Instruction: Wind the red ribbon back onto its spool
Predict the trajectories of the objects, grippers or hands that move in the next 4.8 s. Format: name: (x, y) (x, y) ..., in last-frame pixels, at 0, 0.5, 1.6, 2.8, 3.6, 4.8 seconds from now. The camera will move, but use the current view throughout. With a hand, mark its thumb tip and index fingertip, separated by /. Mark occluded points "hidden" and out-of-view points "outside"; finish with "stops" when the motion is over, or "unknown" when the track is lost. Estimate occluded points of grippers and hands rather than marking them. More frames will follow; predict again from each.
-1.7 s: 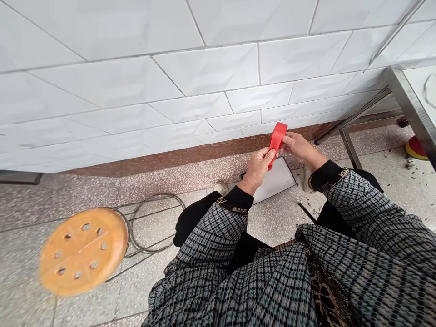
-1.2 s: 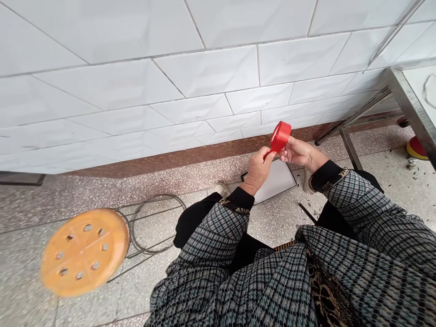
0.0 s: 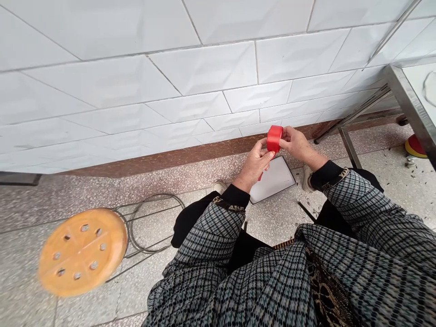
left hand: (274, 151)/(271, 141) (278, 150)/(275, 156) (276, 155)/(273, 144) (272, 153)/(267, 155) (273, 159)/(269, 143) (275, 155)/(270, 160)
right hand: (275, 141)/(279, 137) (274, 138)/(277, 143) (272, 146)/(275, 139) (272, 141)/(274, 145) (268, 142)/(273, 149) (276, 139)/(279, 135)

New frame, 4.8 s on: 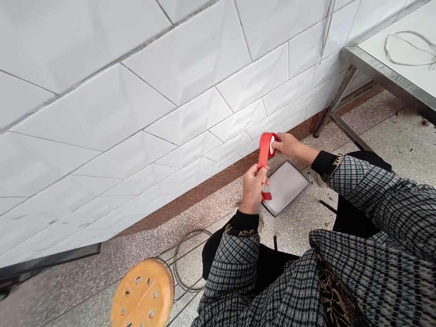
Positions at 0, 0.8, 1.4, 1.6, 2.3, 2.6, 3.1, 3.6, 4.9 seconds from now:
red ribbon spool: (268, 145) (266, 153) (264, 157) (266, 151) (265, 152) (266, 153) (265, 155) (267, 144) (264, 146)
left hand: (268, 164)/(267, 170) (270, 166)/(261, 159) (267, 165)/(265, 161) (265, 162)/(261, 159) (270, 162)/(271, 172) (270, 163)/(268, 171) (270, 166)/(263, 156) (263, 161)/(263, 163) (265, 163)/(261, 150)
right hand: (269, 148)/(270, 143) (260, 156)/(263, 159) (264, 161)/(264, 156) (271, 152)/(271, 148) (264, 156)/(265, 160) (260, 156)/(264, 159) (261, 158)/(264, 165) (270, 148)/(271, 146) (259, 151)/(259, 156)

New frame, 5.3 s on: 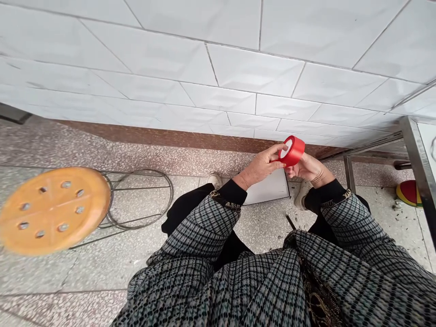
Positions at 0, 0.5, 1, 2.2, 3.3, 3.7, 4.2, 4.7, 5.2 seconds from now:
red ribbon spool: (292, 151) (296, 147) (297, 144) (290, 152) (296, 146) (299, 144) (296, 149) (292, 151) (301, 142)
left hand: (287, 165)/(290, 149) (288, 159)/(287, 149) (289, 158)/(286, 162) (289, 163)/(290, 153) (293, 163)/(291, 167) (294, 165)/(290, 169) (291, 164)/(288, 153) (291, 166)/(290, 153) (290, 158)/(288, 160)
right hand: (286, 152)/(282, 158) (291, 147)/(293, 147) (292, 142)/(290, 147) (288, 155)/(289, 150) (290, 146)/(292, 152) (293, 146)/(295, 151) (287, 150)/(289, 154) (287, 155)/(287, 153) (296, 144)/(296, 146)

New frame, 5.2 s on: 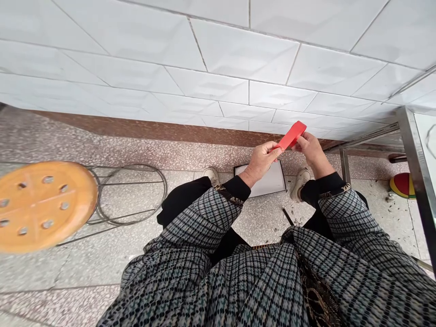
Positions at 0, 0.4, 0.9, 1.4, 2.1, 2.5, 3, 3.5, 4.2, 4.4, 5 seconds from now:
red ribbon spool: (296, 134) (293, 136) (289, 140) (288, 143) (297, 134) (294, 138) (293, 141) (290, 144) (283, 140) (282, 136) (285, 153)
left hand: (285, 149)/(283, 152) (285, 151)/(286, 157) (286, 154)/(281, 154) (286, 156)/(286, 142) (287, 149)/(284, 155) (288, 151)/(281, 160) (288, 155)/(283, 151) (288, 158)/(289, 142) (281, 149)/(279, 141) (275, 145)/(270, 146) (284, 167)/(276, 172)
right hand: (291, 135)/(292, 138) (288, 135)/(290, 143) (281, 143)/(284, 146) (281, 144)/(281, 148) (293, 133)/(293, 138) (287, 135)/(285, 142) (285, 141)/(284, 144) (283, 141)/(282, 149) (279, 140)/(280, 138) (278, 135)/(280, 137) (283, 153)/(282, 153)

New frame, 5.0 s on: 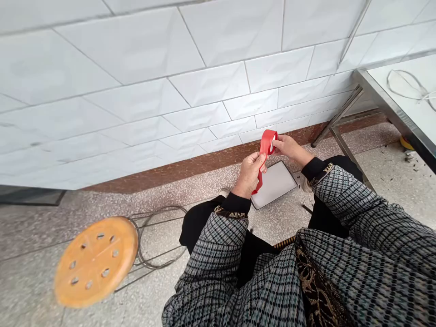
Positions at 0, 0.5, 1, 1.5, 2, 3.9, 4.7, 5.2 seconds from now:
left hand: (268, 151)/(266, 160) (269, 152)/(267, 160) (272, 155)/(269, 166) (273, 158)/(267, 149) (268, 154)/(264, 152) (266, 154)/(262, 152) (269, 157)/(262, 156) (271, 160)/(265, 148)
right hand: (270, 144)/(269, 144) (274, 144)/(273, 143) (266, 148)/(267, 150) (265, 150)/(266, 154) (271, 150)/(270, 147) unknown

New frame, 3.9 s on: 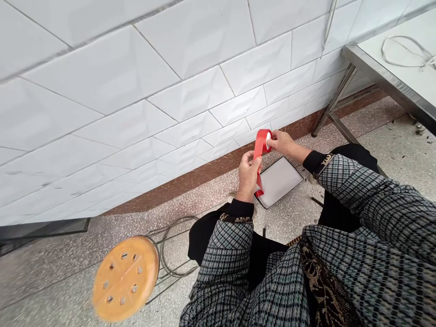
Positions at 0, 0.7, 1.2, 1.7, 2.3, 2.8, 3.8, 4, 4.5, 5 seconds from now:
left hand: (262, 156)/(258, 154) (266, 158)/(259, 157) (268, 161)/(261, 149) (263, 156)/(258, 153) (268, 159)/(266, 164) (270, 162)/(263, 149) (268, 157)/(269, 162) (270, 158)/(264, 162) (270, 161)/(263, 151) (265, 158)/(260, 153)

